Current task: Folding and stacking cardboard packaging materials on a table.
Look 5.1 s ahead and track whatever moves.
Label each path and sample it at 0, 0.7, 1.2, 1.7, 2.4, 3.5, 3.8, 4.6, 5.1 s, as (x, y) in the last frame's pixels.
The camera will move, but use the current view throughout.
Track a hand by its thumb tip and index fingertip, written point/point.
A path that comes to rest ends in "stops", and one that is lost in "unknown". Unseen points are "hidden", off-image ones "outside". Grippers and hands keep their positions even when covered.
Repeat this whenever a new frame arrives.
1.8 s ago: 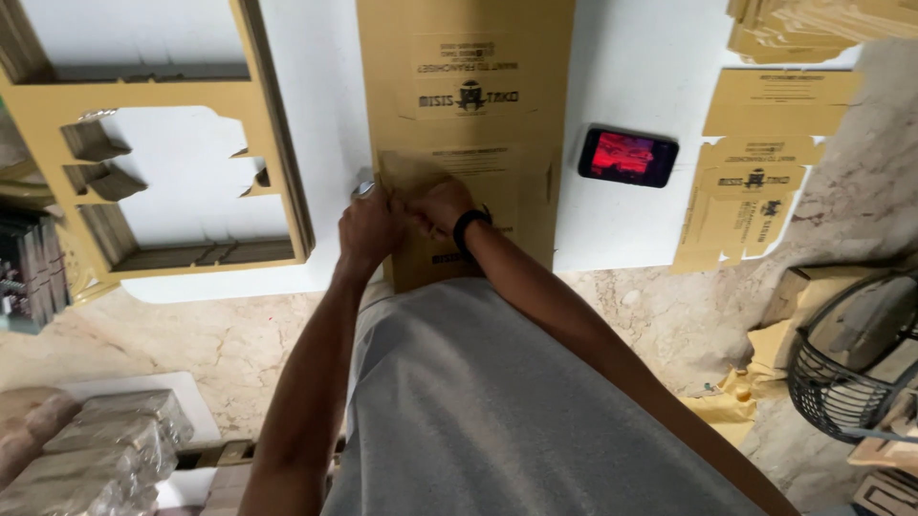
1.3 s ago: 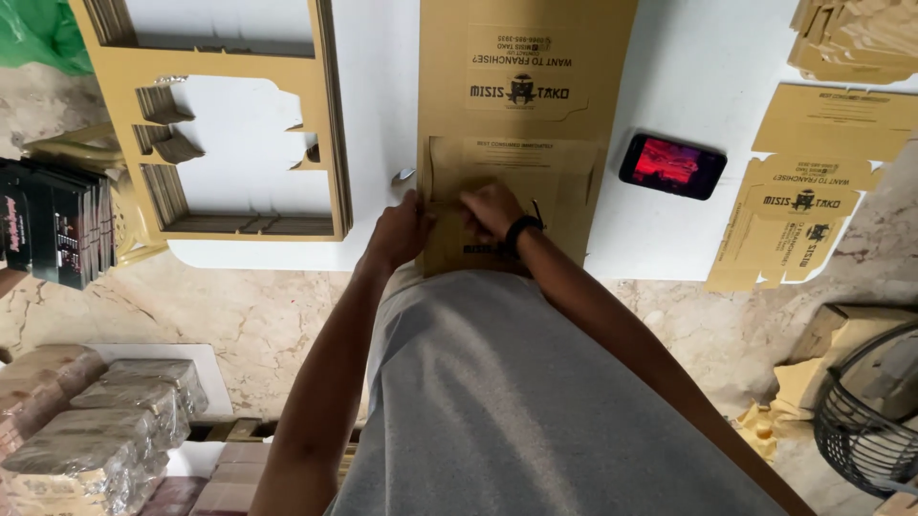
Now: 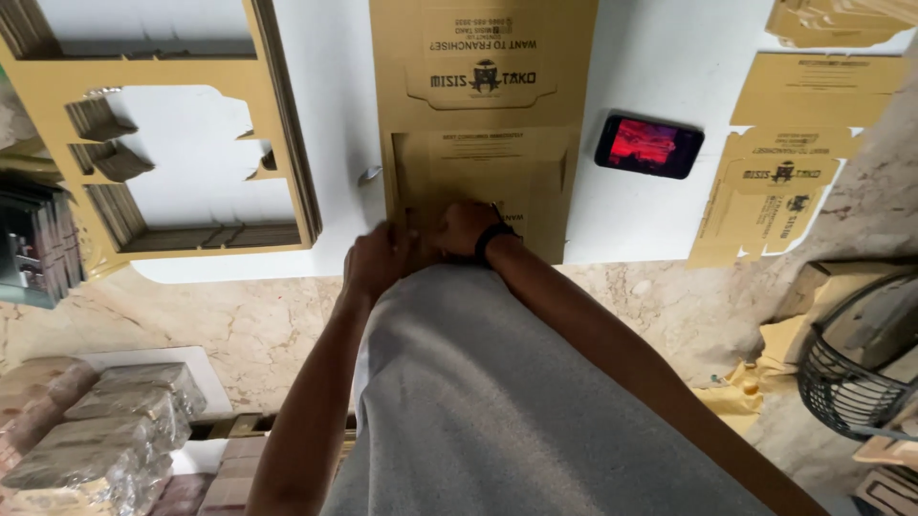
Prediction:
left hand: (413, 239)/(394, 240) (433, 240)/(410, 237) (441, 235)/(423, 246) (433, 225)/(414, 241) (416, 209)/(404, 218) (416, 204)/(404, 214) (425, 209)/(404, 213) (434, 201)/(412, 212) (426, 203)/(412, 205)
right hand: (427, 241)/(443, 251) (448, 243)/(454, 248) (445, 235)/(451, 241) (436, 246)/(442, 231) (433, 212)/(445, 235) (417, 219)/(438, 238) (427, 225)/(439, 237) (435, 210)/(435, 219) (447, 205)/(441, 219)

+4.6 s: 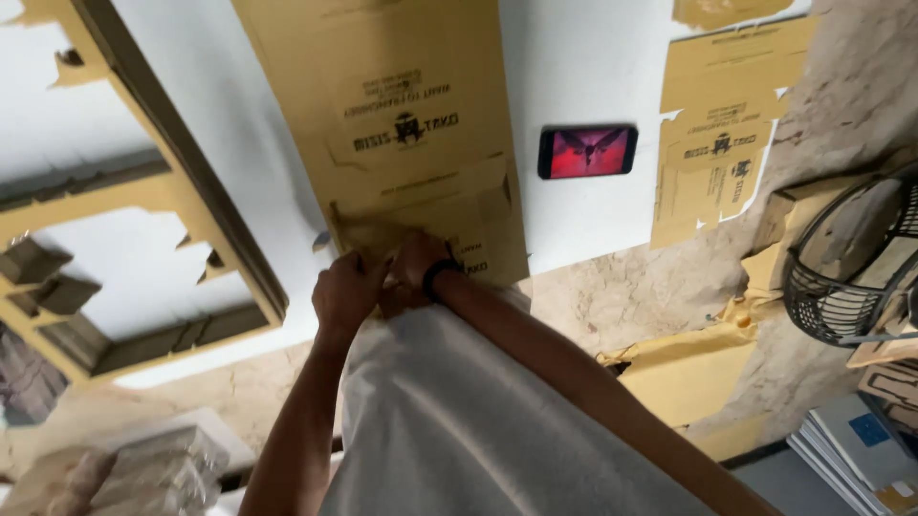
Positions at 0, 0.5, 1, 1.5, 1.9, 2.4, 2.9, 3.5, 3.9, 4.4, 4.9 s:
left hand: (390, 255)/(372, 267) (385, 251)/(372, 255) (363, 246)/(356, 254) (410, 286)/(357, 263) (423, 319)/(373, 272) (511, 221)/(447, 166) (517, 212)/(454, 158) (511, 217)/(468, 167) (498, 235)/(483, 185) (491, 250)/(473, 185) (479, 252)/(465, 180)
right hand: (394, 260)/(397, 267) (405, 249)/(403, 263) (393, 271)/(394, 265) (412, 260)/(425, 264) (528, 233)/(535, 233) (498, 231)/(497, 230) (516, 237)/(510, 227) (511, 232)/(515, 246) (515, 246)/(521, 237) (493, 256)/(497, 239) (488, 231)/(486, 241)

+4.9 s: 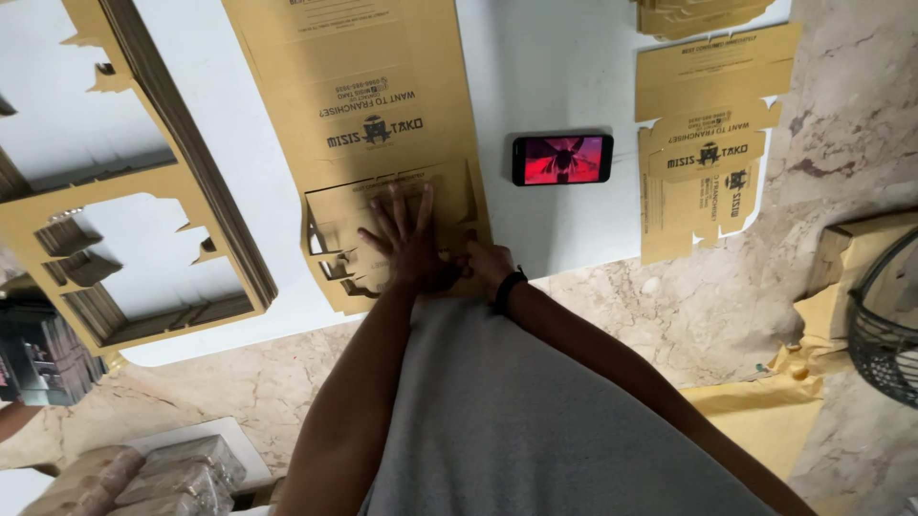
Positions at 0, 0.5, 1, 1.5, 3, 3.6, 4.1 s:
left hand: (446, 258)/(426, 186) (449, 258)/(429, 184) (452, 242)/(404, 171) (459, 235)/(405, 171) (461, 239)/(409, 173) (437, 321)/(427, 281) (388, 256)/(385, 248)
right hand: (462, 242)/(463, 254) (467, 242)/(484, 244) (461, 227)/(483, 238) (454, 224)/(477, 243) (476, 190)/(467, 199) (469, 193)/(461, 206) (466, 193)/(462, 194)

